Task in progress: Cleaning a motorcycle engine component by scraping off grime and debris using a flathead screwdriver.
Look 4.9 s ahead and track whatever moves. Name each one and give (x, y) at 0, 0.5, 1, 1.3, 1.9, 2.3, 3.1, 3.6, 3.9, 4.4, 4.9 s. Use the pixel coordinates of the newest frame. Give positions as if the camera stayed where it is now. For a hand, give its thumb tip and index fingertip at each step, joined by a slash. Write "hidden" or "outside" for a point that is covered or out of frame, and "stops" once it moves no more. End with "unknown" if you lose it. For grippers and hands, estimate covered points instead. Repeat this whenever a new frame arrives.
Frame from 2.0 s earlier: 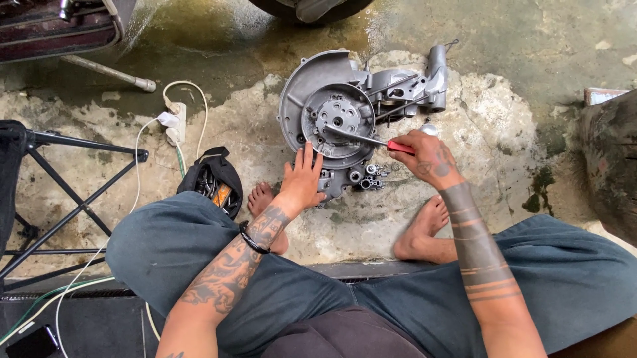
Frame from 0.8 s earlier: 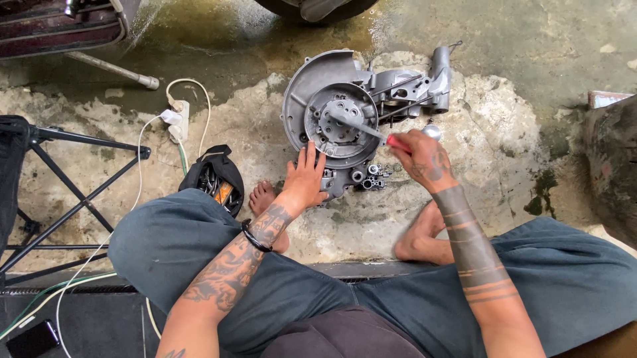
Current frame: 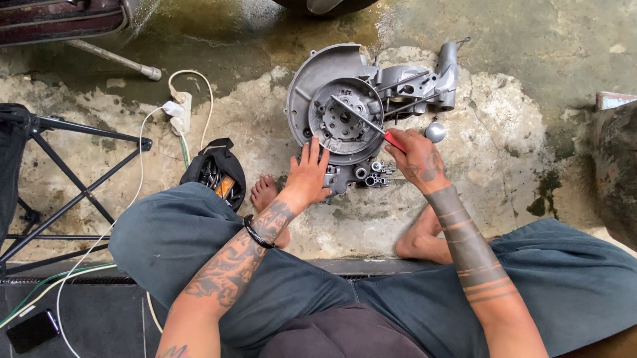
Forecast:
red-handled wire brush: (368, 122) (368, 128) (376, 136) (379, 135) (390, 131) (391, 130) (376, 139) (370, 136) (370, 128) (368, 128) (369, 133)
right hand: (386, 146)/(388, 132) (387, 150)/(387, 135) (398, 150)/(398, 138) (402, 150)/(402, 137) (413, 149)/(412, 136) (415, 149)/(414, 136) (399, 150)/(398, 138) (394, 151)/(392, 137) (392, 150)/(390, 136) (389, 150)/(388, 135) (390, 155)/(388, 139)

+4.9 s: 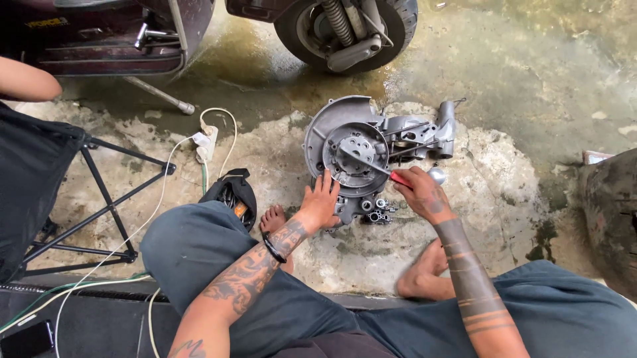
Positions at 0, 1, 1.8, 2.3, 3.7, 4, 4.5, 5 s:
red-handled wire brush: (376, 167) (381, 166) (375, 171) (372, 152) (369, 157) stops
left hand: (338, 220)/(336, 182) (337, 220)/(335, 184) (319, 182)/(322, 153) (319, 151)/(309, 127) (308, 148)/(310, 118) (309, 147)/(311, 120) (311, 150)/(309, 121) (313, 139)/(308, 119)
right hand: (394, 187)/(393, 174) (392, 190)/(393, 175) (394, 186)/(395, 177) (390, 168)/(393, 159) (387, 170)/(392, 166) stops

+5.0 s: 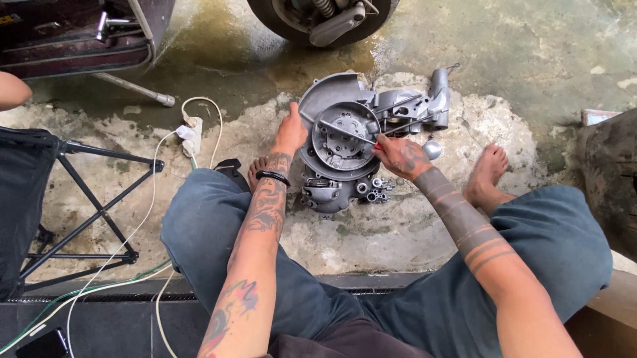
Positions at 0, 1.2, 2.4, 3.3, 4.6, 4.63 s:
right hand: (375, 151)/(382, 146) (372, 159)/(382, 157) (369, 164)/(378, 161) (370, 164)/(378, 161) (375, 162)/(384, 160) (378, 159)/(387, 158)

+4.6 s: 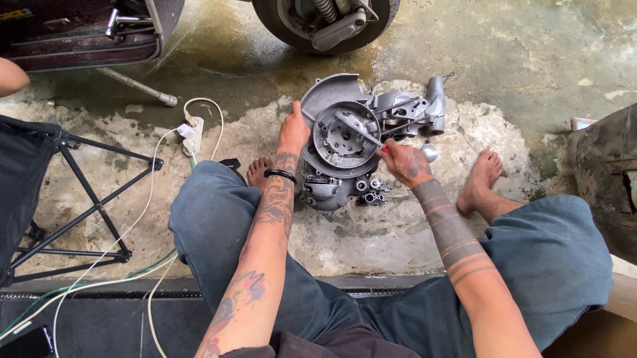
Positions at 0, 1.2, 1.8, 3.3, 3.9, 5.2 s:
red-handled wire brush: (367, 135) (364, 140) (362, 152) (370, 133) (367, 136) (373, 136)

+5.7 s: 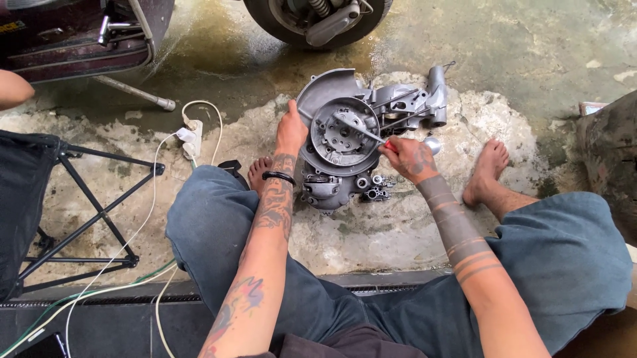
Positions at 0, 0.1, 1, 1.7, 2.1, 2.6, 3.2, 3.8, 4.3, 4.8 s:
red-handled wire brush: (370, 135) (367, 141) (365, 141) (422, 93) (419, 98) (425, 105) (438, 119) stops
left hand: (297, 121)/(292, 102) (297, 121)/(291, 102) (297, 121)/(291, 102) (321, 114)/(309, 94) (351, 150)/(344, 109) (346, 151)/(349, 112) (345, 149)/(360, 140) (339, 151)/(358, 144) stops
right hand: (380, 153)/(389, 154) (380, 154)/(389, 155) (379, 155)/(390, 157) (418, 120)/(429, 128) (423, 122)/(436, 132) (433, 128)/(445, 138) (443, 138)/(454, 145) (447, 146)/(457, 151) stops

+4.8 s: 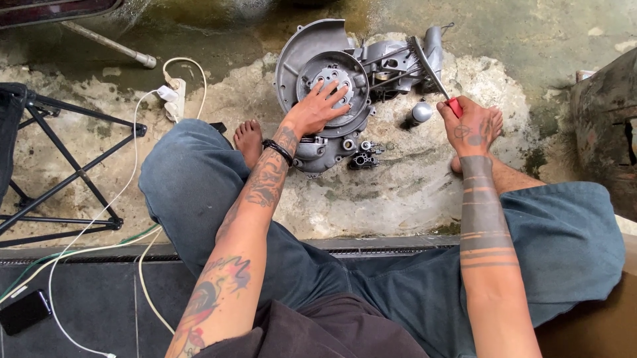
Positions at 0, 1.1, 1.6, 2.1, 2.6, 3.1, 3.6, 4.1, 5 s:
red-handled wire brush: (436, 80) (361, 100) (353, 95) (348, 100) (351, 105) (343, 113) (348, 105) (355, 96) (347, 85)
left hand: (328, 113)/(350, 106) (295, 94)/(278, 75) (295, 95)/(281, 87) (292, 94)/(279, 86) (289, 96)/(268, 77) (290, 98)/(273, 79) (290, 102)/(268, 83) (293, 100)/(269, 79) (285, 85)/(278, 57)
right hand: (442, 104)/(452, 110) (368, 127)/(377, 132) (364, 116)/(372, 119) (365, 114)/(371, 117) (364, 121)/(371, 121) (357, 129)/(364, 127) (361, 125)/(369, 121) (371, 113)/(378, 108) (364, 100)/(372, 103)

